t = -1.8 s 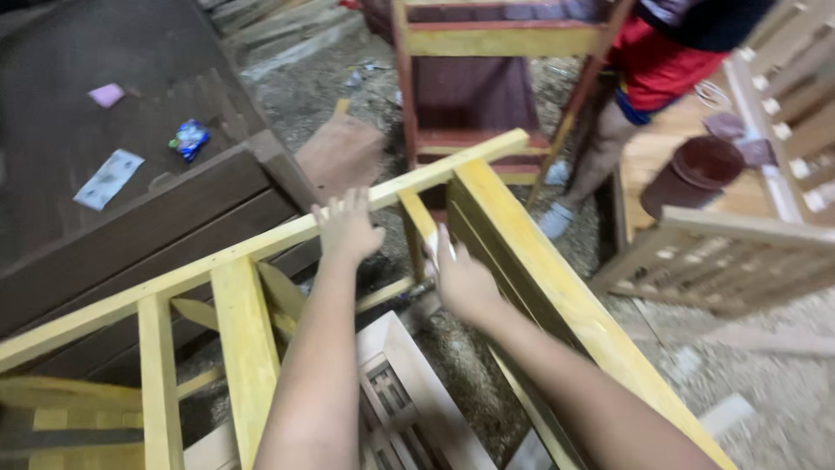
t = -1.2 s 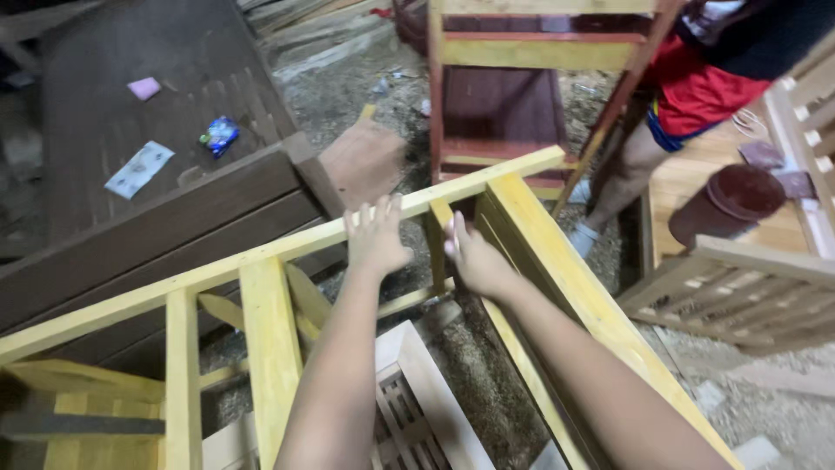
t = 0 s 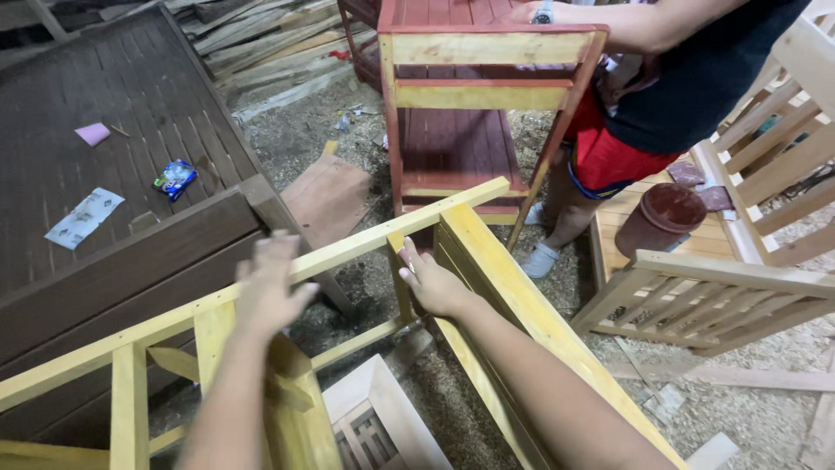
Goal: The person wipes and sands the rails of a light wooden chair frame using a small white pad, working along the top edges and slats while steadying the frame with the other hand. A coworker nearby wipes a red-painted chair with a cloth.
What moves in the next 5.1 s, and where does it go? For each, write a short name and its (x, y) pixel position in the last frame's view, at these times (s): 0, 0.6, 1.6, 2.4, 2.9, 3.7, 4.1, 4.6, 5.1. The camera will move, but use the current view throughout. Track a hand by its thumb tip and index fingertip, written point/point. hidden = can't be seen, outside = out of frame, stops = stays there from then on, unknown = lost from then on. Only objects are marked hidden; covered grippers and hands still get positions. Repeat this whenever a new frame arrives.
folded red and white sandpaper: (410, 265) (397, 249) (407, 260) (436, 316) (434, 314) (404, 260) (418, 298) (404, 279) (415, 300)
left hand: (314, 289)/(291, 236) (344, 297)/(321, 243) (356, 291)/(344, 240) (352, 290)/(345, 239) (352, 292)/(346, 241) (353, 292)/(345, 238) (359, 293)/(345, 239) stops
right hand: (403, 271)/(409, 238) (395, 253)/(400, 224) (404, 268)/(414, 235) (425, 305)/(430, 267) (422, 305)/(428, 266) (398, 255)/(405, 228) (419, 258)/(412, 248) (408, 252)/(417, 257) (415, 263)/(419, 258)

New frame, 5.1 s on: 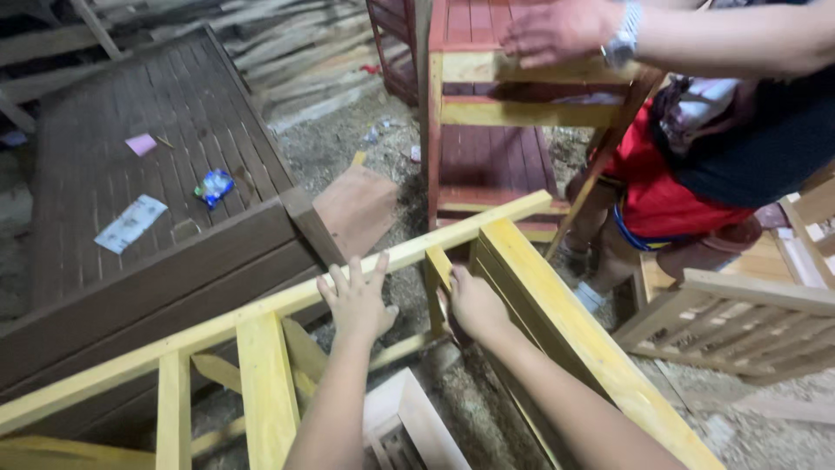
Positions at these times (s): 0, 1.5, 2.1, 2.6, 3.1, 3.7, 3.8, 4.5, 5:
folded red and white sandpaper: (451, 317) (507, 387) (550, 443) (568, 469) outside outside outside (546, 417) (559, 449)
left hand: (396, 313)/(384, 254) (446, 328)/(456, 282) (462, 360)/(479, 305) (468, 367)/(484, 313) (475, 379)/(497, 328) (489, 368)/(499, 317) (487, 370)/(497, 320) (488, 363)/(498, 316) (490, 375)/(500, 323)
right hand: (453, 279)/(455, 274) (501, 373)/(508, 341) (545, 435)/(552, 388) (564, 458)/(568, 409) outside/(594, 443) outside/(607, 462) outside/(588, 429) (552, 433)/(555, 387) (559, 444)/(563, 397)

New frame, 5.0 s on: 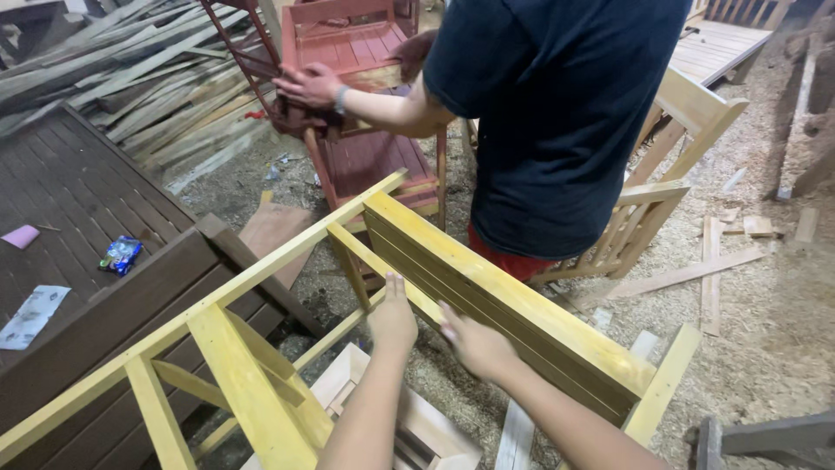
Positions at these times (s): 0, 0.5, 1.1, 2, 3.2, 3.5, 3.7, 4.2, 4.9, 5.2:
folded red and white sandpaper: (447, 334) (521, 399) (491, 368) (364, 238) (351, 257) (328, 244) (349, 265) (342, 260) (354, 263) (353, 257)
left hand: (396, 311)/(394, 272) (385, 308)/(389, 272) (386, 318)/(393, 274) (356, 304)/(344, 299) (364, 253)/(332, 252) (345, 236)/(327, 241) (356, 250)/(345, 261) (351, 247)/(342, 256) (370, 257)/(337, 260) (369, 257)/(334, 258)
right hand: (444, 329)/(443, 302) (516, 388)/(506, 360) (492, 365)/(482, 332) (366, 234)/(361, 238) (384, 265)/(376, 261) (382, 270)/(370, 265) (386, 262)/(377, 264) (387, 256)/(368, 266) (387, 261)/(378, 265) (395, 299)/(391, 280)

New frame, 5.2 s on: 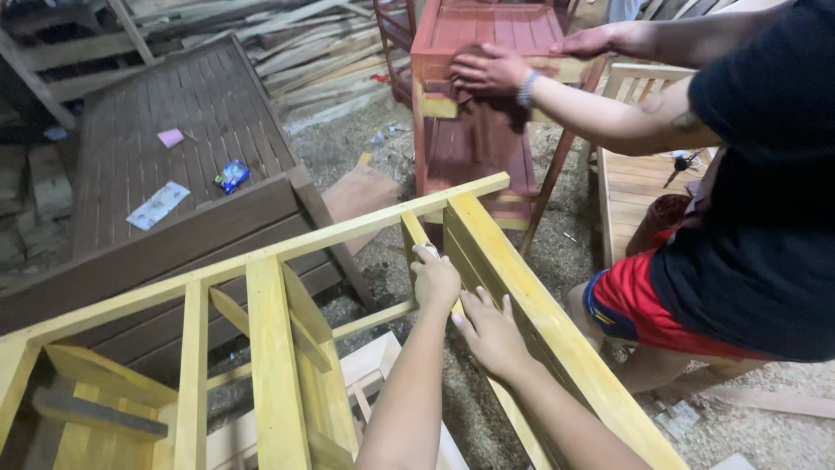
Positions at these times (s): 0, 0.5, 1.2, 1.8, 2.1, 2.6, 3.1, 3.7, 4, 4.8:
folded red and white sandpaper: (429, 252) (440, 289) (438, 291) (460, 321) (455, 335) (457, 336) (434, 289) (446, 322) (421, 262) (434, 304)
left hand: (445, 258)/(411, 247) (455, 301)/(417, 282) (438, 279)/(409, 265) (463, 316)/(420, 289) (460, 337)/(423, 306) (463, 335)/(422, 306) (443, 267)/(414, 264) (449, 293)/(428, 300) (429, 243)/(407, 251) (445, 282)/(414, 284)
right hand: (457, 316)/(461, 293) (484, 308)/(483, 254) (486, 297)/(478, 249) (490, 293)/(487, 254) (490, 313)/(488, 272) (494, 317)/(493, 276) (496, 320)/(492, 280) stops

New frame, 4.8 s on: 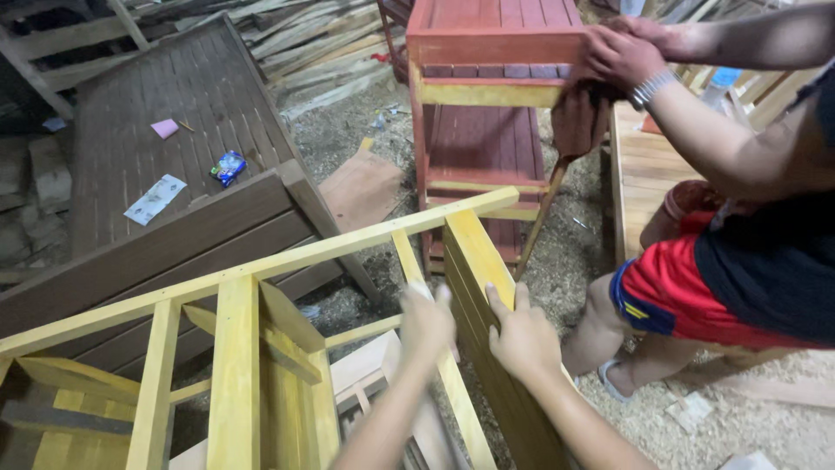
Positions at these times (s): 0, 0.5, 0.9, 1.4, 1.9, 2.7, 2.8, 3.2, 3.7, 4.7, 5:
folded red and white sandpaper: (431, 308) (431, 306) (445, 342) (424, 279) (449, 347) (450, 353) (463, 386) (469, 388) (469, 390) outside (491, 428)
left hand: (441, 285)/(409, 286) (440, 277)/(411, 281) (456, 327)/(429, 325) (431, 255)/(408, 267) (447, 299)/(430, 305) (463, 335)/(432, 338) (474, 361)/(440, 359) (483, 366)/(443, 365) (488, 374)/(451, 374) (530, 461)/(476, 441) (498, 391)/(454, 396)
right hand: (494, 332)/(490, 285) (495, 332)/(491, 284) (494, 328)/(489, 282) (491, 324)/(486, 280) (488, 320)/(485, 279) (511, 403)/(519, 329) (508, 399)/(517, 326) outside/(544, 386) outside/(565, 424) outside/(593, 457) outside/(592, 452)

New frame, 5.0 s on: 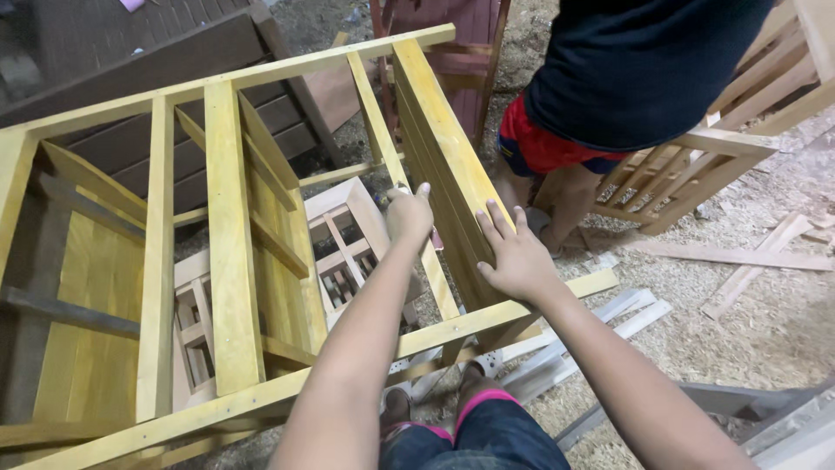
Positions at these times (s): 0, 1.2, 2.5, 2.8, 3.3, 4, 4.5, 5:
folded red and white sandpaper: (420, 215) (444, 278) (430, 234) (443, 274) (401, 190) (404, 202) (442, 281) (437, 271)
left hand: (424, 184)/(394, 196) (447, 242)/(417, 243) (429, 194)/(406, 212) (443, 237)/(417, 245) (419, 194)/(398, 172) (391, 181)/(375, 172) (459, 301)/(459, 287) (452, 293)/(452, 276)
right hand: (480, 268)/(482, 211) (487, 262)/(477, 213) (489, 264)/(476, 219) (487, 265)/(472, 219) stops

